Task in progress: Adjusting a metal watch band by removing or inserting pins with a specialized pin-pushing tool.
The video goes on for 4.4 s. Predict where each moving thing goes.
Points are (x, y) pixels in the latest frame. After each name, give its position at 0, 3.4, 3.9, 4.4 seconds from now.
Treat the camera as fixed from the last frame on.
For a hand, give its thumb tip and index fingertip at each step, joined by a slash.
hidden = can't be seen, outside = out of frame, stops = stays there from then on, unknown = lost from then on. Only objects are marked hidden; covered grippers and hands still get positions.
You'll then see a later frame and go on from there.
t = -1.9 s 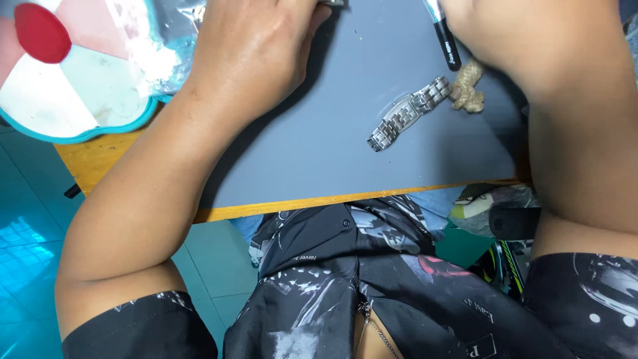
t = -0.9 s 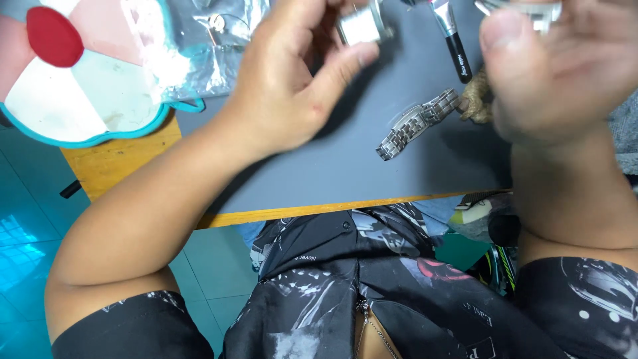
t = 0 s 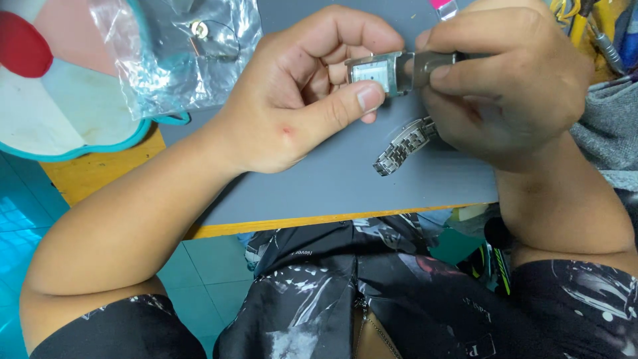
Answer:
rectangular silver watch case: (377, 76) hidden (321, 15) (317, 11)
steel watch band with folding clasp: (433, 68) hidden hidden outside

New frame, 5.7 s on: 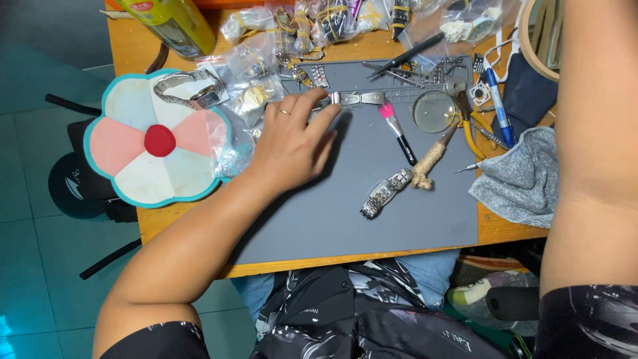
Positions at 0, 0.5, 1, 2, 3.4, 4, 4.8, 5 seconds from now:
steel digital watch with link bracelet: (385, 192) (385, 192) (385, 192) (349, 167) (355, 134) (360, 151) (385, 166) (381, 174)
left hand: (333, 133)/(336, 106) (334, 134)/(335, 106) (360, 170)/(338, 161) (346, 142)/(355, 133) (307, 122)/(308, 114) (321, 154)/(316, 147) (329, 166)/(376, 155) (351, 176)/(373, 145)

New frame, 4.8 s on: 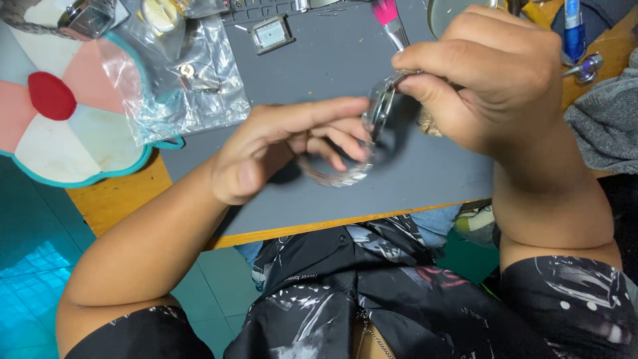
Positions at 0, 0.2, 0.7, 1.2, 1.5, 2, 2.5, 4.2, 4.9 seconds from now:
steel digital watch with link bracelet: (379, 110) (373, 121) (328, 123) (337, 143) (340, 146) (337, 131) (337, 131) (345, 124) (349, 116)
left hand: (255, 165)/(359, 106) (314, 157)/(356, 85) (343, 148)/(351, 111) (327, 148)/(341, 112) (323, 144)/(338, 118) (340, 131)/(323, 119) (341, 131)/(328, 117) (353, 128)/(343, 112) (359, 117)/(347, 103)
right hand: (388, 71)/(403, 64) (379, 86)/(392, 78) (370, 92)/(370, 97) (376, 140)/(376, 112) (385, 141)/(377, 115) (367, 130)/(396, 130) (490, 35)/(532, 70) unknown

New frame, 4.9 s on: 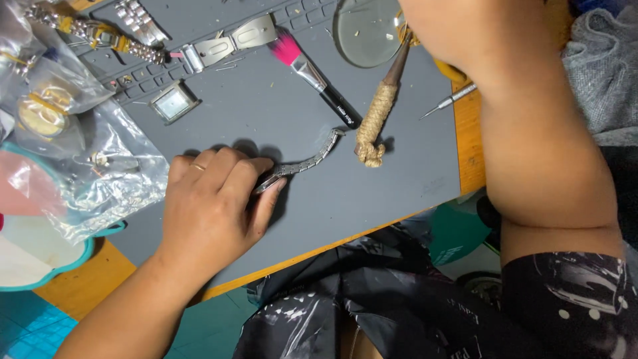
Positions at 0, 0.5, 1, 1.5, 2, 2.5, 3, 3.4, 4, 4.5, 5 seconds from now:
steel digital watch with link bracelet: (269, 182) (258, 191) (262, 194) (259, 194) stops
thin metal pin pusher: hidden hidden hidden (302, 166) (293, 173) (270, 202) (267, 195) (270, 184) (268, 186) stops
left hand: (281, 178)/(265, 167) (269, 192)/(250, 180) (270, 194)/(248, 190) (265, 193)/(243, 189) (266, 192)/(242, 189) (264, 191)/(242, 190) (263, 190)/(244, 189) (265, 192)/(242, 191) stops

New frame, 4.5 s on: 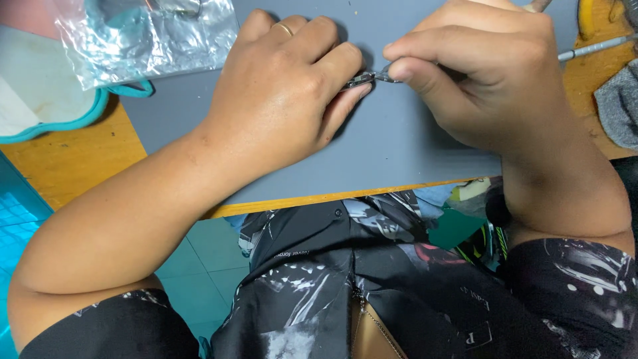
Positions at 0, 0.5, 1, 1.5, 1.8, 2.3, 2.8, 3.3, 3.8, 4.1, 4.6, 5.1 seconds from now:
thin metal pin pusher: (388, 69) (383, 70) (382, 72) (383, 83) (387, 78) (380, 76) (378, 77) (377, 80) (377, 81) (377, 82) (379, 77) (384, 75)
left hand: (368, 80)/(341, 73) (370, 79)/(336, 75) (371, 78)/(337, 74) (371, 78)/(339, 77) (374, 77)/(341, 78) (372, 72)/(336, 85) (367, 74)/(337, 84) (366, 71)/(336, 88) (363, 71)/(337, 89) (363, 71)/(337, 89) (373, 80)/(341, 82) (365, 74)/(339, 80)
right hand: (391, 60)/(390, 56) (385, 67)/(390, 59) (384, 77)/(392, 63) (379, 88)/(395, 79) (382, 79)/(387, 77) (380, 72)/(399, 85) (385, 65)/(409, 87) (388, 69)/(412, 86) (391, 73)/(409, 87) (390, 73)/(408, 87) (387, 68)/(401, 85) (384, 85)/(390, 70)

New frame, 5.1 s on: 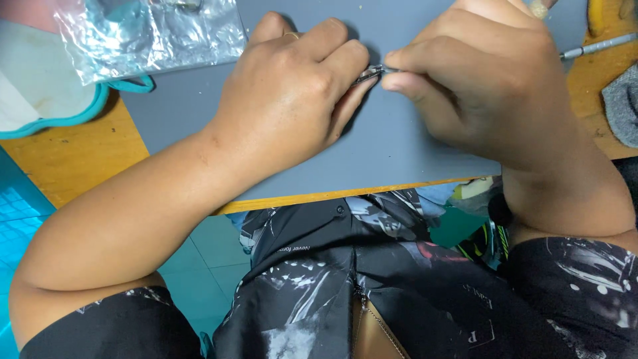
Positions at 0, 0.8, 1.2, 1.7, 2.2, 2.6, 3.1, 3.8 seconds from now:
thin metal pin pusher: (390, 70) (461, 29) (444, 41) (397, 63) (389, 67) (388, 76) (387, 69) (387, 69)
right hand: (389, 80)/(396, 65) (500, 6)/(456, 17) (469, 28)/(446, 30) (401, 53)/(407, 57) (394, 58)/(397, 61) (384, 86)/(400, 70) (390, 64)/(410, 73) (397, 53)/(413, 76)

